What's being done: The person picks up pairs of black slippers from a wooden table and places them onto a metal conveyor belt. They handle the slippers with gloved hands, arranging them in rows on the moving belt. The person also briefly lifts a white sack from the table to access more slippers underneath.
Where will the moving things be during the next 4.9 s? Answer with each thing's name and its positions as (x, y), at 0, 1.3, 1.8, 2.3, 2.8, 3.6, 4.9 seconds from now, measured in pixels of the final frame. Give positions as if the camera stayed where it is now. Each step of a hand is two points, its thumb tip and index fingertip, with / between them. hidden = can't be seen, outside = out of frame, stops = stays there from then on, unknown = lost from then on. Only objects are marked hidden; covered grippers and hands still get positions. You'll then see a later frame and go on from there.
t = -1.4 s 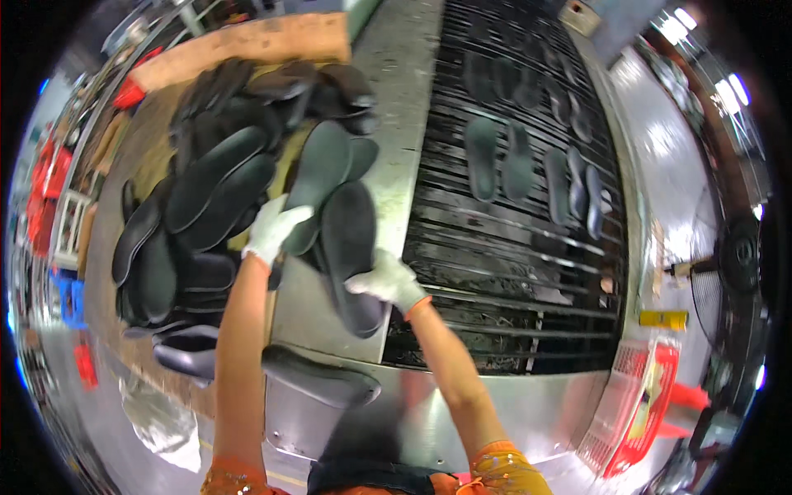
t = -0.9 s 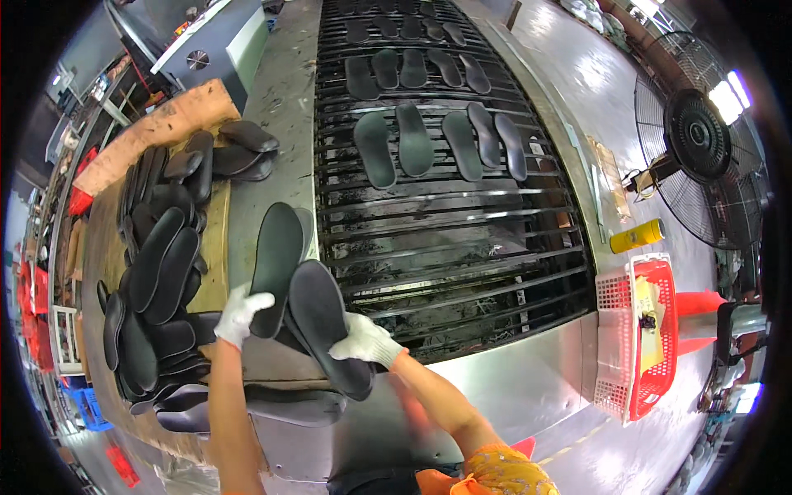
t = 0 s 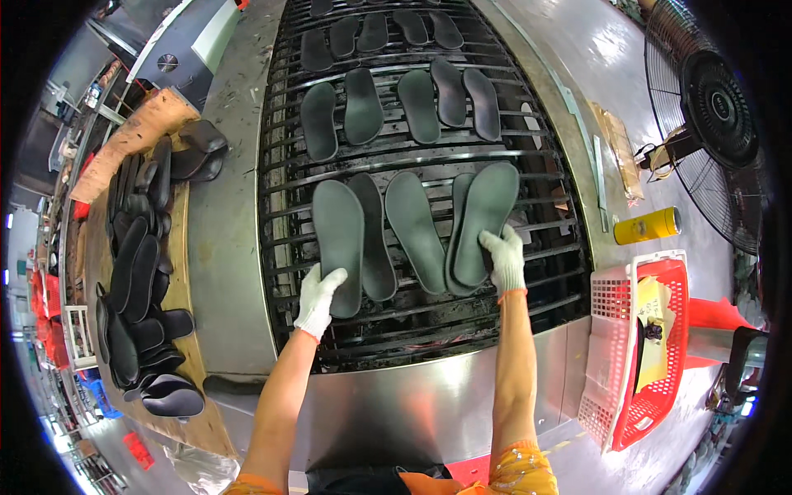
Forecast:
dark green insole: (338, 245) (316, 137) stops
black insole: (486, 220) (486, 111) stops
black insole: (235, 389) (235, 399) (191, 383) (170, 405) (178, 411) (182, 409) (397, 322)
stack of black insoles: (172, 397) (172, 397) (170, 399) (162, 414) (164, 419) (160, 411) (357, 348)
left hand: (343, 272)/(343, 262) (233, 390)/(219, 385) (200, 394)/(203, 391) (193, 407)/(195, 396) (198, 420)/(200, 409) (204, 421)/(200, 411) (350, 360)/(342, 343)
right hand: (483, 238)/(485, 225) (287, 410)/(259, 374) (226, 385)/(220, 369) (200, 407)/(190, 388) (172, 369)/(169, 366) (205, 385)/(195, 362) (412, 360)/(418, 333)

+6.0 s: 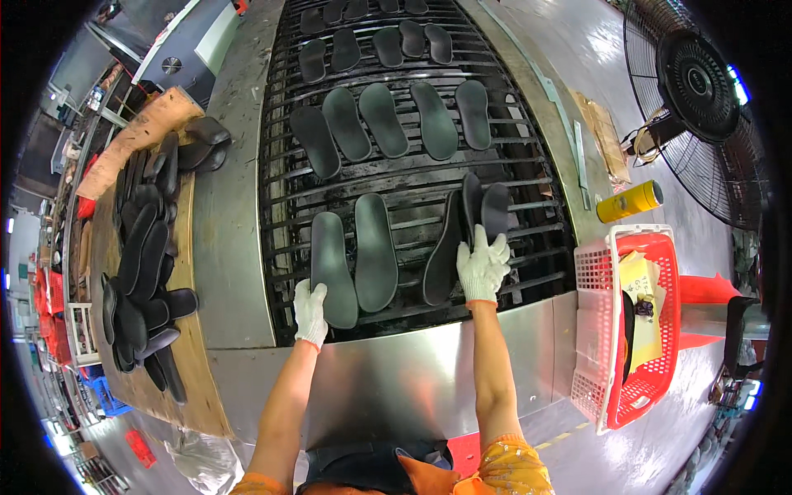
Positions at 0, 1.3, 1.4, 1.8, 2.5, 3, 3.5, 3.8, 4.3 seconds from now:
black insole: (495, 213) (532, 206) (521, 201) (484, 145) stops
stack of black insoles: (333, 269) (327, 243) (326, 241) (301, 220) stops
black insole: hidden hidden hidden hidden hidden hidden (112, 319) (133, 333) (192, 349)
left hand: (322, 285)/(317, 279) (328, 270)/(318, 254) (329, 271)/(314, 251) (287, 311)/(280, 299) (296, 313)/(292, 309) (157, 354)/(148, 352) (120, 340)/(125, 337) (132, 348)/(122, 338) (190, 373)/(167, 355)
right hand: (466, 248)/(484, 230) (510, 231)/(533, 215) (506, 231)/(526, 213) (384, 177)/(396, 148) (307, 162)/(310, 131) (169, 277)/(152, 253) (128, 307)/(113, 292) (152, 329)/(131, 309) (214, 363)/(190, 329)

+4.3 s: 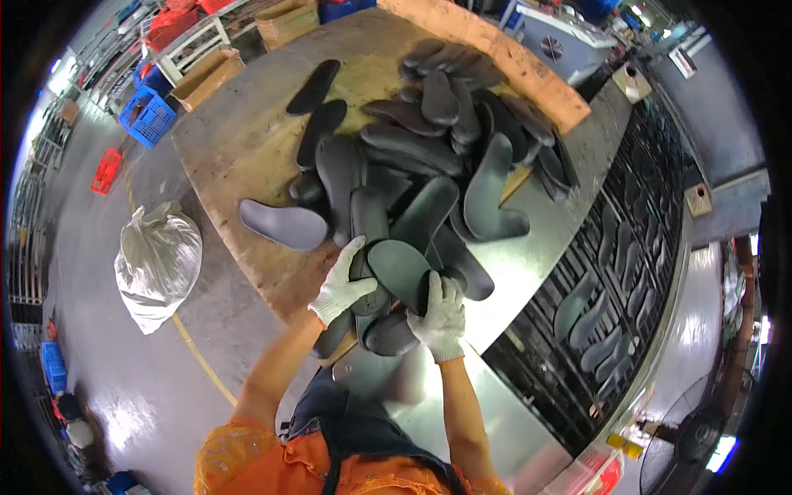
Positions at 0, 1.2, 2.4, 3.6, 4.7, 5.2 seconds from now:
dark green insole: (418, 220) (428, 234) (430, 233) (557, 360) (550, 335) (564, 316)
bunch of dark insoles: (489, 192) (500, 185) (502, 215) (578, 384) (588, 355) (588, 355)
black insole: (402, 272) (422, 334) stops
left hand: (372, 284)/(360, 237) (410, 266)/(401, 228) (402, 259)/(396, 224) (531, 356)/(533, 349) (517, 325)/(515, 320) (503, 354)/(502, 341)
right hand: (413, 309)/(438, 269) (479, 207)/(519, 208) (492, 217)/(499, 214) (567, 395)/(570, 383) (558, 398)/(572, 387) (514, 398)/(529, 387)

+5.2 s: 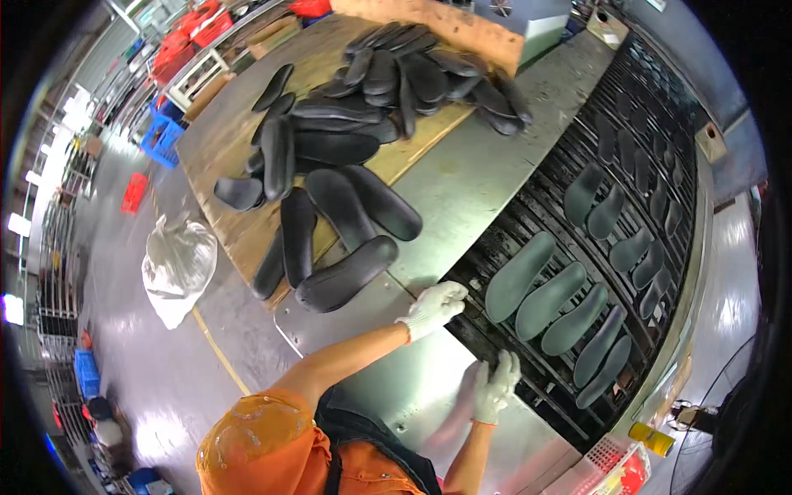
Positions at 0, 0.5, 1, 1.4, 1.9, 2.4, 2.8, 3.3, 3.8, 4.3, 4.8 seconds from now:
black insole: (346, 273) (345, 278) (382, 305) (373, 268) (311, 255) (392, 199) (376, 283) (477, 366) (567, 384) (583, 400) (592, 387)
black insole: (270, 264) (270, 264) (270, 264) (285, 251) (272, 266) (319, 222) (317, 266) (431, 325) (514, 329) (497, 304) (502, 303)
black insole: (297, 235) (302, 235) (321, 239) (319, 242) (295, 232) (368, 192) (361, 251) (478, 329) (569, 364) (583, 360) (583, 360)
pair of black insoles: (359, 205) (359, 205) (359, 205) (359, 205) (359, 205) (357, 219) (341, 271) (449, 343) (561, 341) stops
left hand: (457, 305)/(459, 292) (306, 265)/(286, 241) (321, 271)/(311, 244) (292, 285)/(284, 245) (279, 287)/(278, 259) (334, 233)/(336, 228) (323, 276)/(334, 266) (428, 331)/(435, 320) (510, 329)/(509, 321) (489, 301)/(490, 291) (496, 311)/(490, 290)
right hand: (484, 365)/(504, 351) (334, 289)/(353, 264) (384, 304)/(399, 297) (383, 289)/(401, 262) (315, 275)/(326, 260) (391, 217)/(404, 199) (370, 300)/(383, 283) (457, 371)/(472, 355) (556, 390)/(561, 384) (574, 410)/(581, 409) (551, 388)/(568, 382)

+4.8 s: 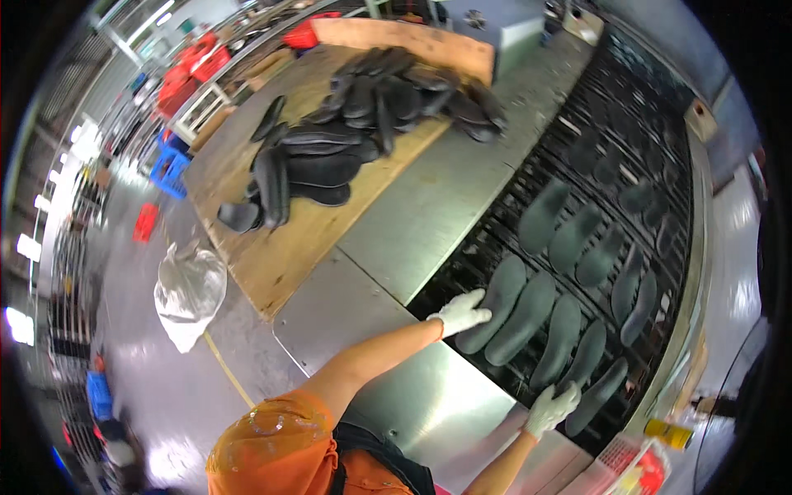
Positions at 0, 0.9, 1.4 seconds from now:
black insole: (493, 303) (489, 278) (489, 278)
stack of black insoles: (271, 186) (277, 178) (272, 214)
left hand: (490, 313)/(484, 294) (262, 228)/(258, 229) (274, 259)/(272, 247)
right hand: (556, 390)/(573, 383) (297, 215)/(324, 193) (291, 258)/(301, 227)

